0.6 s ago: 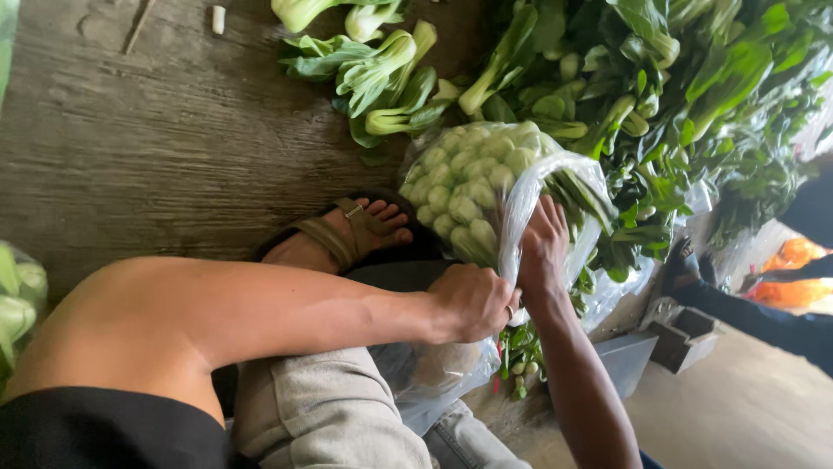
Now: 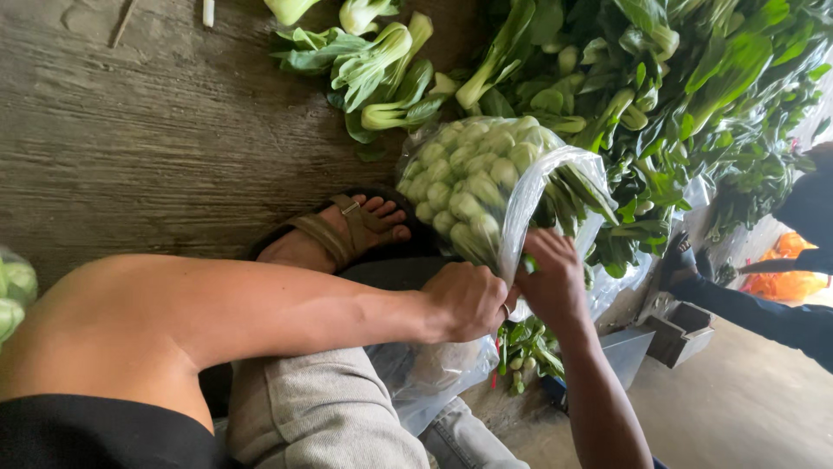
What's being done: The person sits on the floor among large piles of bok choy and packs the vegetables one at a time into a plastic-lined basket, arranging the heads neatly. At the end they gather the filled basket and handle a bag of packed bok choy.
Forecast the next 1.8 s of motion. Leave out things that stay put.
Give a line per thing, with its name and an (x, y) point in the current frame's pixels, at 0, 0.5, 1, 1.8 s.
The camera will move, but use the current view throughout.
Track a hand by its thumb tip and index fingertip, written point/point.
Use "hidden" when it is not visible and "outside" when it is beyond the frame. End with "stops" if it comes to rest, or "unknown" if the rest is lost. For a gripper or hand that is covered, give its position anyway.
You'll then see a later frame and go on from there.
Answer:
left hand: (502, 309)/(480, 308) (504, 304)/(480, 306) (510, 294)/(477, 307) (492, 296)/(455, 307)
right hand: (516, 261)/(520, 243) (509, 259)/(509, 233) (470, 245)/(486, 217) (464, 237)/(488, 195)

